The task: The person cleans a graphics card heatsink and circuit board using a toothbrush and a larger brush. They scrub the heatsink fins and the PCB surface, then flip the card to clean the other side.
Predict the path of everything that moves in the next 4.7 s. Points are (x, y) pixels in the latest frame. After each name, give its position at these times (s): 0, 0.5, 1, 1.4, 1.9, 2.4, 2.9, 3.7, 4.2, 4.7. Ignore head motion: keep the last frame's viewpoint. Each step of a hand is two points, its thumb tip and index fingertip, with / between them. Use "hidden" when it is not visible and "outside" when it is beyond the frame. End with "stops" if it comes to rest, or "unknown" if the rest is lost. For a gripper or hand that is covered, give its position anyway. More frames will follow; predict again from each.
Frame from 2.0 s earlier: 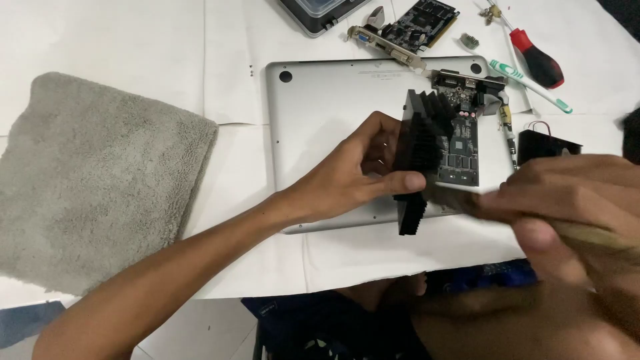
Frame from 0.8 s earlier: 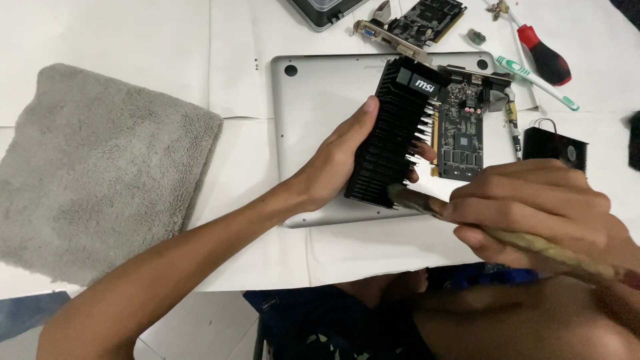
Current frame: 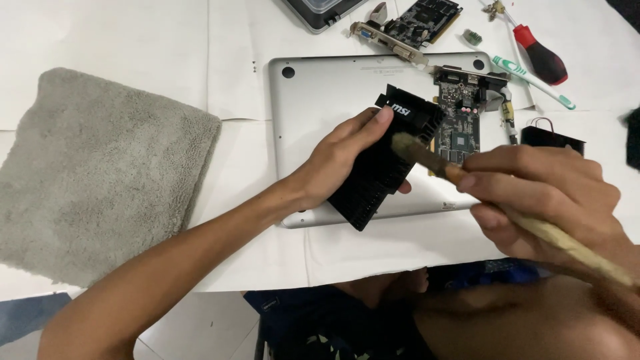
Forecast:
black MSI heatsink: (385, 158) (383, 149) (383, 153) (384, 155) (383, 150) (380, 152) (384, 149) (385, 145) (387, 146) (390, 142)
wooden-handled paintbrush: (515, 212) (465, 270) (503, 238) (572, 178) (555, 181) (454, 282) (411, 324) (452, 219) (464, 223) (465, 223)
left hand: (390, 109)/(407, 137) (375, 95)/(404, 135) (384, 101)/(400, 131) (385, 104)/(405, 131) (382, 99)/(405, 127) (389, 114)/(398, 121) (367, 98)/(417, 96) (366, 95)/(413, 87) (371, 94)/(415, 88) (371, 91)/(417, 88)
right hand: (477, 209)/(464, 178) (425, 247)/(411, 248) (455, 205)/(447, 203) (542, 160)/(533, 134) (513, 151)/(513, 131) (409, 269)/(406, 263) (382, 343)/(376, 317) (416, 207)/(407, 202) (415, 221)/(406, 217) (437, 228)/(419, 193)

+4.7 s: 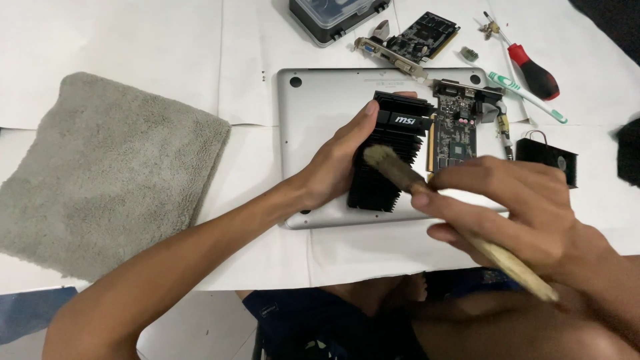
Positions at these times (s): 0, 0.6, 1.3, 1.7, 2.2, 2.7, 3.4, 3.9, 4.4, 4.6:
wooden-handled paintbrush: (460, 224) (472, 216) (476, 240) (570, 75) (551, 92) (536, 106) stops
green and white toothbrush: (527, 97) (527, 97) (527, 97) (527, 97) (527, 97) (568, 40) (496, 131) (479, 139) (427, 150) (465, 156)
right hand: (434, 227)/(417, 194) (438, 196)/(434, 184) (438, 226)/(451, 219) (534, 79)/(575, 87) (535, 74)/(564, 41) (576, 49)/(566, 54) (570, 168)/(533, 126) (558, 165)/(503, 135) (518, 173)/(447, 155) (482, 241)/(497, 158)

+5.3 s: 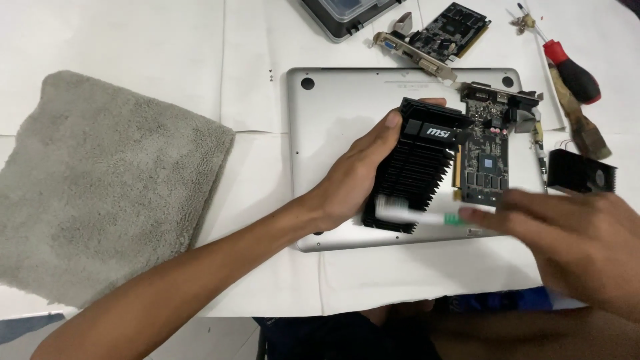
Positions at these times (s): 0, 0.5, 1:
green and white toothbrush: (458, 219) (448, 235) (443, 254)
right hand: (520, 217)/(468, 210) (506, 245)/(458, 220) (508, 251)/(448, 240)

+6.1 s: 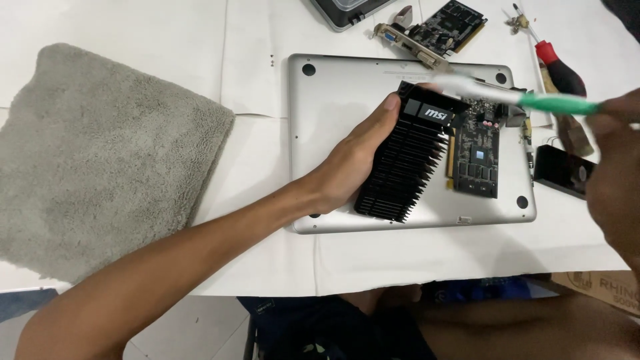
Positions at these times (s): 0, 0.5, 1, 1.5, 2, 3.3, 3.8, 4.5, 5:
green and white toothbrush: hidden (461, 196) (533, 134) (494, 178) (490, 191) (469, 160) (446, 219) (466, 215) (460, 216)
left hand: (393, 100)/(400, 91) (392, 94)/(442, 90) (389, 94)/(440, 92) (389, 90)/(441, 90) (388, 93)/(441, 94) (396, 96)/(446, 91) (392, 97)/(443, 95) (389, 95)/(440, 95) (385, 94)/(437, 93)

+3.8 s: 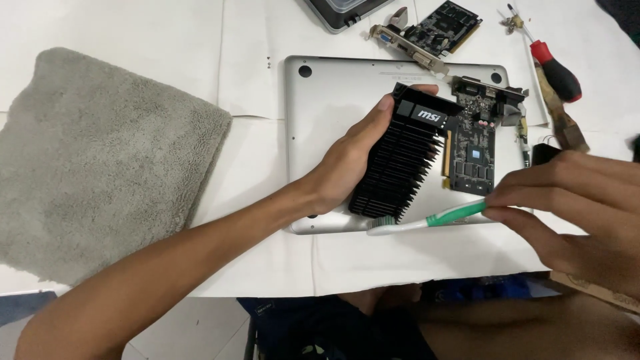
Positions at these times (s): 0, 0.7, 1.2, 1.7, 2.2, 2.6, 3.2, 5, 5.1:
green and white toothbrush: (442, 217) (462, 213) (456, 215) (445, 218) (462, 189) (506, 153) (488, 172) hidden (462, 145)
left hand: (385, 96)/(437, 93) (383, 94)/(434, 93) (379, 93)/(431, 91) (382, 95)/(432, 93) (382, 95)/(435, 91) (379, 92)/(430, 90) (381, 92)/(432, 91) (374, 88)/(428, 117) (381, 93)/(428, 111)
right hand: (487, 209)/(497, 191) (511, 206)/(510, 183) (503, 210)/(508, 187) (496, 210)/(497, 200) (526, 181)/(528, 173) (539, 176)/(532, 185) (568, 166)/(557, 165) (603, 241)/(605, 177) (501, 154)/(494, 156)

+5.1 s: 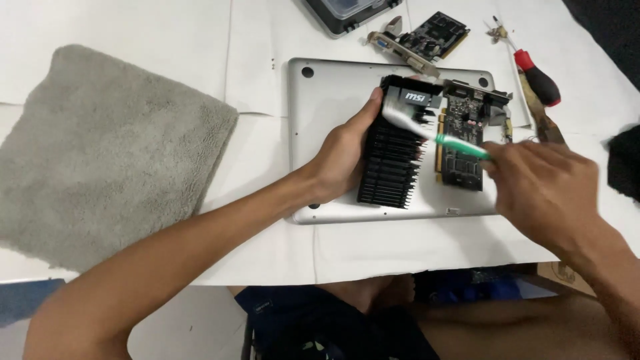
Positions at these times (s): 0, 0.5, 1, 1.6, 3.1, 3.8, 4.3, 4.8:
black MSI heatsink: (398, 142) (402, 141) (400, 145) (402, 142) (431, 107) (416, 124) (400, 131) (406, 130)
green and white toothbrush: (452, 143) (480, 131) (453, 137) (587, 190) (512, 112) (479, 141) (469, 156) (468, 134)
left hand: (379, 90)/(421, 109) (386, 95)/(425, 118) (387, 99)/(424, 127) (392, 95)/(427, 117) (433, 120)/(404, 74) (419, 148)/(407, 74) (379, 162)/(392, 91) (395, 166)/(405, 94)
right hand: (488, 151)/(481, 152) (518, 128)/(514, 132) (505, 130)/(492, 136) (535, 141)/(516, 157) (523, 157)/(497, 158) (513, 182)/(485, 171) (512, 174)/(493, 166) (512, 154)/(506, 133)

